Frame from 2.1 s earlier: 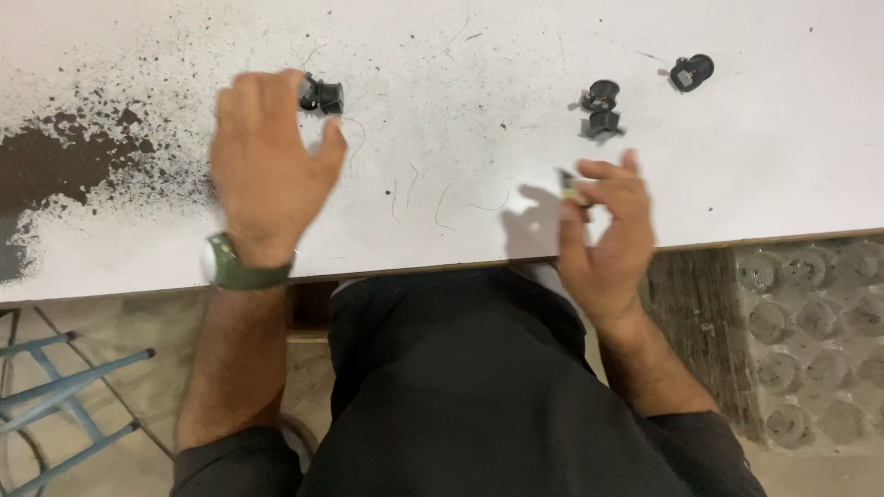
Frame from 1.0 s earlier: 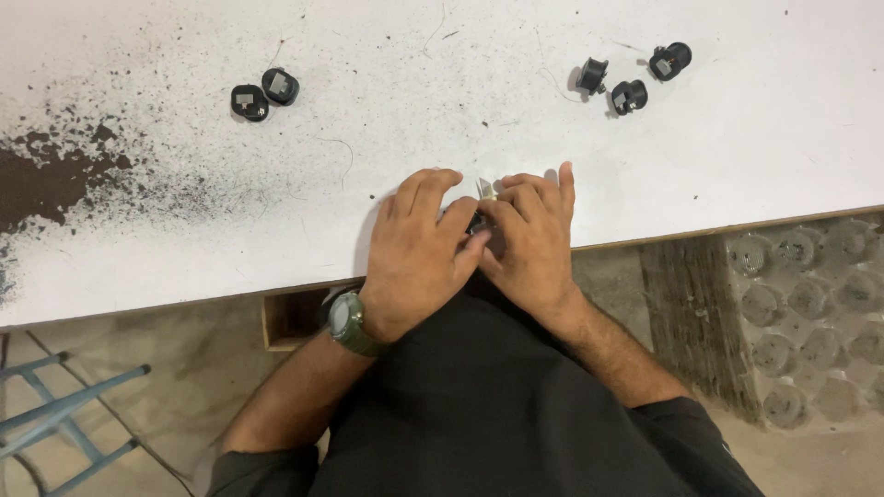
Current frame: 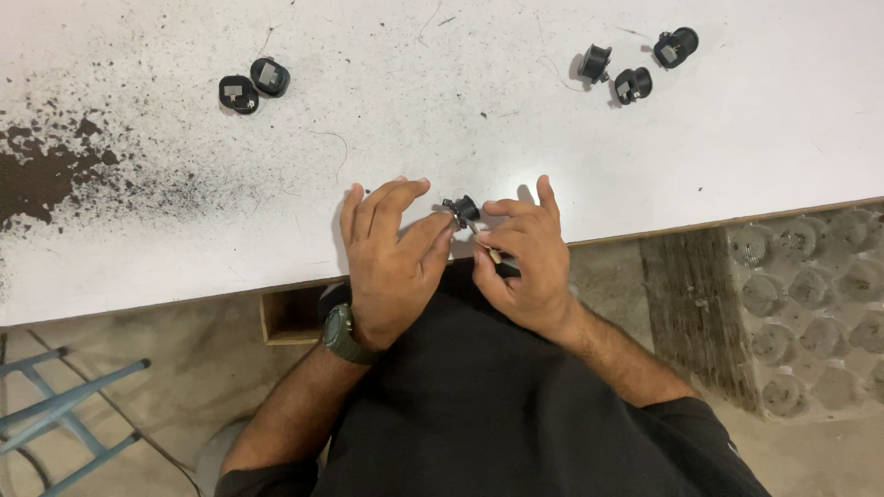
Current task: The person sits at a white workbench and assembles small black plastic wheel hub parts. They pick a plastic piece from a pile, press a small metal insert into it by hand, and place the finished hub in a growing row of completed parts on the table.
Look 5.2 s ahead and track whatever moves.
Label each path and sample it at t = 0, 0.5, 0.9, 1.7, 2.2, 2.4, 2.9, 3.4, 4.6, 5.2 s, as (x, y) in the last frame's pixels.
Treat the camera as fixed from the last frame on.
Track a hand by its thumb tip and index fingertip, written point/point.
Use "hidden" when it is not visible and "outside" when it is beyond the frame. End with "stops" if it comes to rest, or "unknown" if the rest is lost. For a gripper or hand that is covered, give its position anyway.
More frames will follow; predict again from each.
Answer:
small knife with taped handle: (492, 253) (488, 250) (488, 251) (475, 230) (499, 225) (499, 226) (499, 200) (500, 204) (394, 253) (484, 187)
small black plastic bobbin: (463, 210) (462, 209) (462, 209) (463, 209) (469, 209) (469, 212) (469, 216) (470, 213) (606, 95) (606, 95)
small black plastic bobbin: (238, 94) (238, 94) (238, 94) (238, 94) (238, 94) (238, 94) (238, 94) (238, 94) (250, 94) (461, 224)
left hand: (447, 230)/(445, 217) (447, 234)/(447, 228) (443, 226)/(442, 219) (430, 226)/(429, 210) (456, 207)/(455, 198) (448, 218)/(447, 199) (453, 229)/(453, 220) (445, 221)/(438, 219) (236, 87)/(210, 98) (453, 239)/(453, 211)
right hand: (480, 246)/(485, 238) (475, 244)/(480, 235) (475, 243)/(482, 235) (484, 238)/(476, 233) (470, 231)/(485, 208) (471, 231)/(485, 211) (470, 236)/(485, 215) (479, 238)/(492, 213) (419, 255)/(405, 241) (473, 244)/(475, 206)

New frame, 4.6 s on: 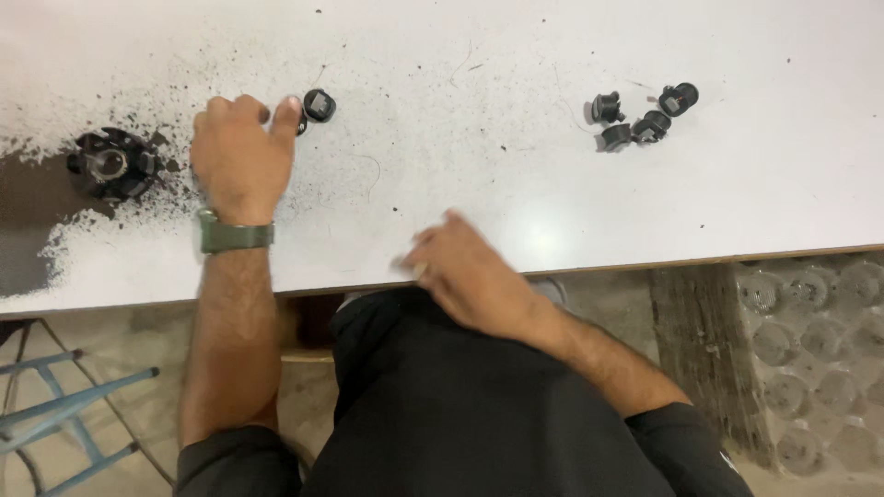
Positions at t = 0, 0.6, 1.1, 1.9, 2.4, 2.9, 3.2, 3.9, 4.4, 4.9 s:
small knife with taped handle: (414, 269) (501, 214) (522, 235) (509, 281) (511, 290) (510, 288) (515, 265) (524, 217) (512, 215) (499, 223)
small black plastic bobbin: (297, 123) (478, 246) (487, 241) (490, 242) (484, 239) stops
left hand: (287, 116)/(262, 124) (469, 261)/(472, 234) (470, 262)/(468, 250) (479, 257)/(479, 255) (469, 259)/(472, 249) (468, 259)/(474, 250) (462, 257)/(468, 249) (443, 244)/(446, 225) (455, 254)/(456, 246) (453, 249)/(452, 240)
right hand: (437, 273)/(426, 259) (487, 266)/(492, 231) (503, 262)/(506, 249) (497, 274)/(501, 265) (494, 274)/(494, 268) (494, 270)/(493, 265) (491, 271)/(487, 265) (508, 256)/(506, 234) (479, 262)/(491, 237) (484, 265)/(492, 236)

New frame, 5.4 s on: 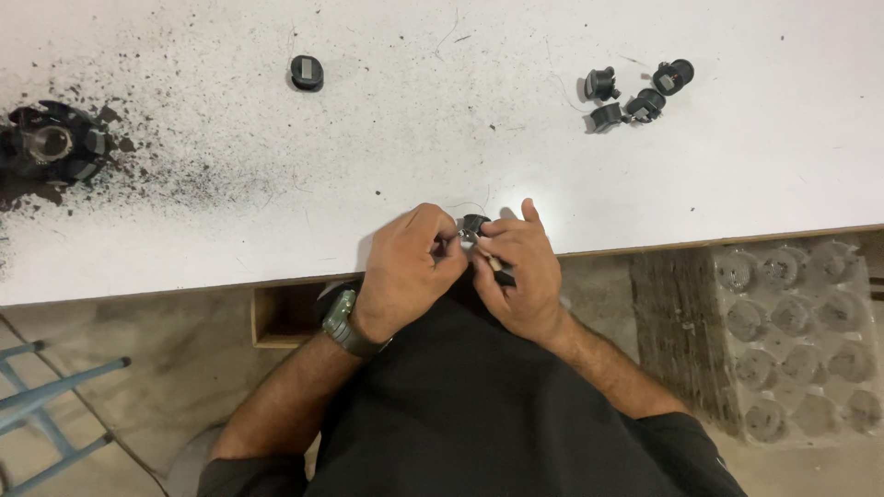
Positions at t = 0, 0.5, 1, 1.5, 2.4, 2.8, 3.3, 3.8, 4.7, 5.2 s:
small knife with taped handle: (493, 262) (512, 259) (497, 229) (482, 199) (499, 272) (500, 270) (502, 279) (500, 271) (506, 210) (513, 206)
small black plastic bobbin: (474, 228) (487, 219) (606, 102) stops
small black plastic bobbin: (307, 73) (307, 73) (307, 72) (468, 227) (481, 228) stops
left hand: (456, 239)/(446, 236) (460, 238)/(455, 232) (317, 100)/(314, 58) (469, 250)/(468, 206) (464, 248)/(464, 236) (465, 251)/(469, 244) (462, 242)/(461, 234) (457, 242)/(462, 232) (462, 242)/(464, 235) (459, 234)/(453, 230)
right hand: (480, 255)/(486, 244) (501, 233)/(503, 223) (416, 265)/(400, 257) (467, 248)/(472, 208) (488, 265)/(495, 255) (487, 261)/(491, 253) (486, 262)/(489, 257) (486, 251)/(484, 246) (477, 248)/(488, 219) (488, 246)/(496, 218)

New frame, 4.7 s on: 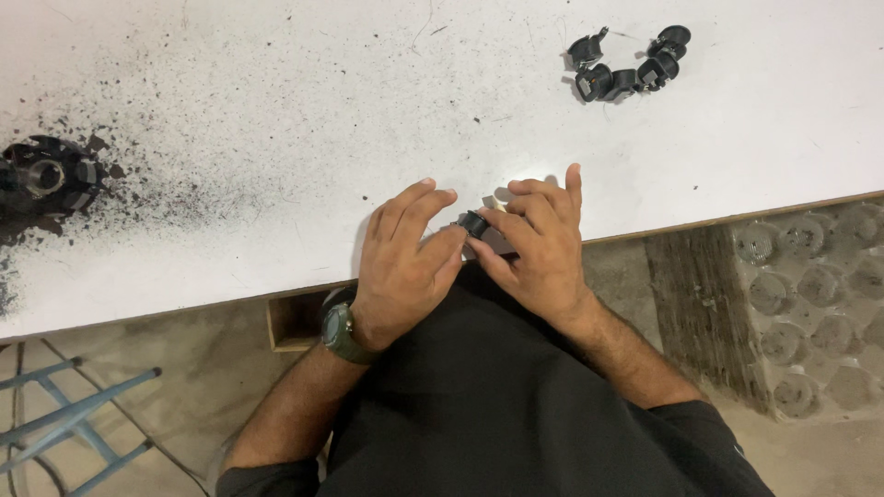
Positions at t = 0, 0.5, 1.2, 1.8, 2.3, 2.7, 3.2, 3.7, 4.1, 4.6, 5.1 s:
small knife with taped handle: (500, 202) (506, 198) (538, 130) (560, 82) (458, 81) (358, 80) (445, 259) (505, 216) (533, 203) (480, 217) (485, 243)
small black plastic bobbin: (474, 224) (474, 223) (487, 210) hidden hidden hidden hidden hidden hidden hidden hidden
bunch of black plastic bobbins: (649, 61) (649, 61) (649, 61) (670, 42) hidden hidden hidden hidden hidden hidden hidden
black spoked hub with metal ring: (48, 177) (48, 177) (48, 177) (48, 177) (48, 177) (48, 177) (49, 170) (163, 116) (426, 206) (447, 215) (443, 224)
left hand: (455, 239)/(456, 232) (450, 231)/(444, 227) (473, 231)/(470, 216) (382, 249)/(385, 245) (281, 276)/(278, 268) (285, 307)/(283, 292) (119, 181)/(31, 180) (227, 132)/(107, 60) (465, 235)/(408, 170) (449, 223)/(435, 200) (443, 229)/(439, 213)
right hand: (473, 243)/(481, 213) (484, 240)/(489, 212) (499, 227)/(497, 214) (564, 88)/(575, 71) unknown

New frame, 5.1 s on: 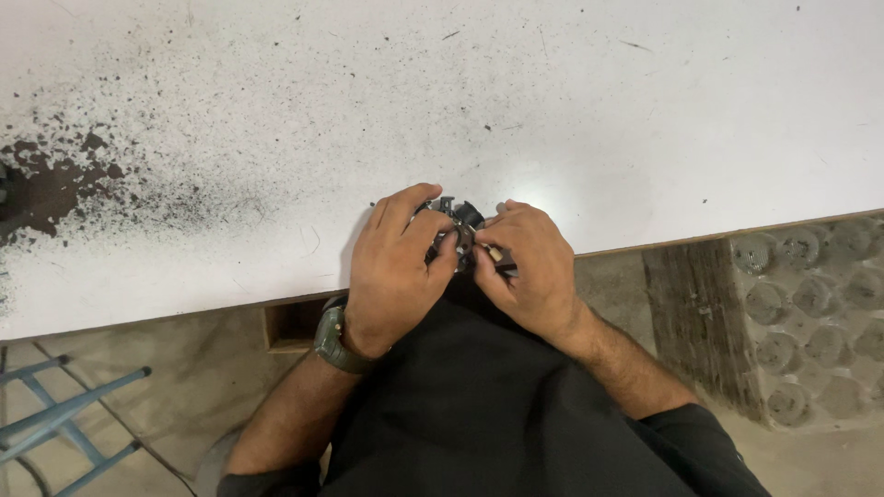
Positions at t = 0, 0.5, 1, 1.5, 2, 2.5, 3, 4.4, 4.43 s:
small knife with taped handle: (492, 253) (489, 250) (488, 254) (496, 239) (495, 236) (491, 256) (488, 259) (640, 115) (642, 115)
black spoked hub with metal ring: (450, 233) (453, 233) (449, 234) (450, 238) (451, 239) (456, 241) (456, 242) (614, 130) (616, 129)
black spoked hub with metal ring: outside outside outside outside outside outside outside (349, 162) (374, 171)
left hand: (449, 237)/(445, 222) (457, 236)/(447, 228) (451, 238)/(442, 236) (446, 235)/(432, 211) (436, 226)/(437, 206) (440, 224)/(439, 211) (434, 238)/(434, 224) (368, 206)/(316, 103) (390, 216)/(347, 115)
right hand: (477, 248)/(482, 233) (478, 247)/(480, 234) (474, 247)/(476, 235) (482, 233)/(488, 220) (479, 233)/(485, 220) (472, 248)/(477, 235) (467, 249)/(473, 237) (639, 126)/(647, 117) (640, 124)/(650, 116)

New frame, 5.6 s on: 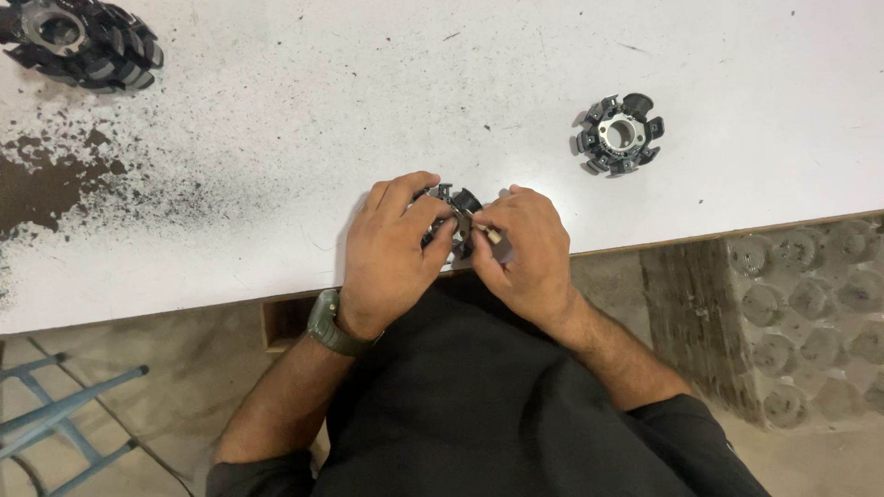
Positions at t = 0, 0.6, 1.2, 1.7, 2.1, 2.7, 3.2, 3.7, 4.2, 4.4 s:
small knife with taped handle: (490, 235) (488, 242) (489, 243) (495, 229) (491, 242) (487, 242) (489, 254) (495, 230) (659, 108) (672, 113)
black spoked hub with metal ring: (447, 221) (451, 227) (450, 230) (449, 234) (456, 237) (455, 237) (457, 239) (456, 233) (629, 118) (643, 122)
stack of black spoked hubs: (80, 44) (80, 44) (80, 44) (80, 44) (80, 44) (80, 44) (80, 44) (80, 44) (140, 72) (158, 80)
left hand: (446, 226)/(442, 212) (456, 232)/(449, 225) (450, 228)/(441, 226) (439, 221)/(438, 209) (441, 219)/(439, 204) (444, 222)/(441, 211) (438, 232)/(436, 213) (428, 224)/(424, 215) unknown
right hand: (477, 233)/(480, 216) (477, 242)/(478, 227) (481, 244)/(480, 228) (480, 228)/(487, 212) (476, 238)/(480, 223) (474, 241)/(476, 227) (471, 244)/(476, 235) (488, 224)/(486, 213) (652, 114)/(661, 106) (667, 123)/(677, 116)

